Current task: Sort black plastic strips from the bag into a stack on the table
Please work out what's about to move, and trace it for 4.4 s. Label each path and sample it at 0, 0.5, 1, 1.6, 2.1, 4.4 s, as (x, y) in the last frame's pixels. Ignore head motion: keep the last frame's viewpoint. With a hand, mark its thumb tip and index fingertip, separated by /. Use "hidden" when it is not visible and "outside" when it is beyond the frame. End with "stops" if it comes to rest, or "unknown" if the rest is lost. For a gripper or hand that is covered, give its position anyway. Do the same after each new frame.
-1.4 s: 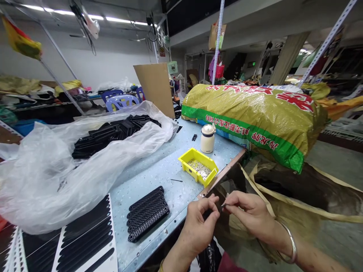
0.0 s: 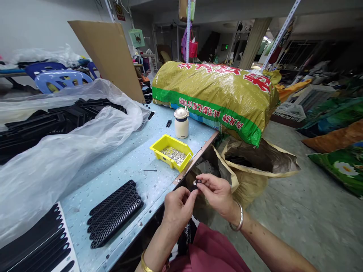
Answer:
black plastic strip: (193, 187) (195, 190) (202, 173) (214, 170) (216, 169) (221, 210)
left hand: (197, 190)/(193, 202) (198, 190)/(195, 196) (177, 174)/(174, 176) (172, 149)/(176, 147) (196, 162)/(198, 160) (208, 224)/(205, 227)
right hand: (198, 184)/(195, 178) (196, 183)/(197, 174) (214, 167)/(213, 164) (226, 164)/(226, 162) (229, 163)/(228, 161) (248, 229)/(229, 233)

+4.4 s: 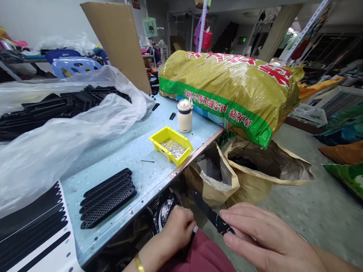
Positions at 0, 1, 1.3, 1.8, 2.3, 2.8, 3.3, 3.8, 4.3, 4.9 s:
black plastic strip: (211, 213) (176, 210) (186, 224) (184, 259) (187, 234) (182, 211) (177, 211) (180, 212) (180, 215) (163, 238)
left hand: (198, 224)/(195, 226) (157, 202)/(157, 210) (164, 214)/(167, 222) (166, 227)/(173, 236) (159, 223)/(166, 230) (168, 214)/(168, 218) (171, 214)/(169, 219) (182, 214)/(179, 218) (177, 225)/(180, 223) (163, 244)/(163, 238)
right hand: (240, 240)/(216, 242) (211, 192)/(207, 190) (182, 206)/(183, 209) (171, 232)/(172, 233) (171, 214)/(172, 218) (196, 208)/(198, 203) (189, 207)/(185, 206) (184, 205)/(182, 205) (179, 209)/(185, 209) (160, 233)/(171, 234)

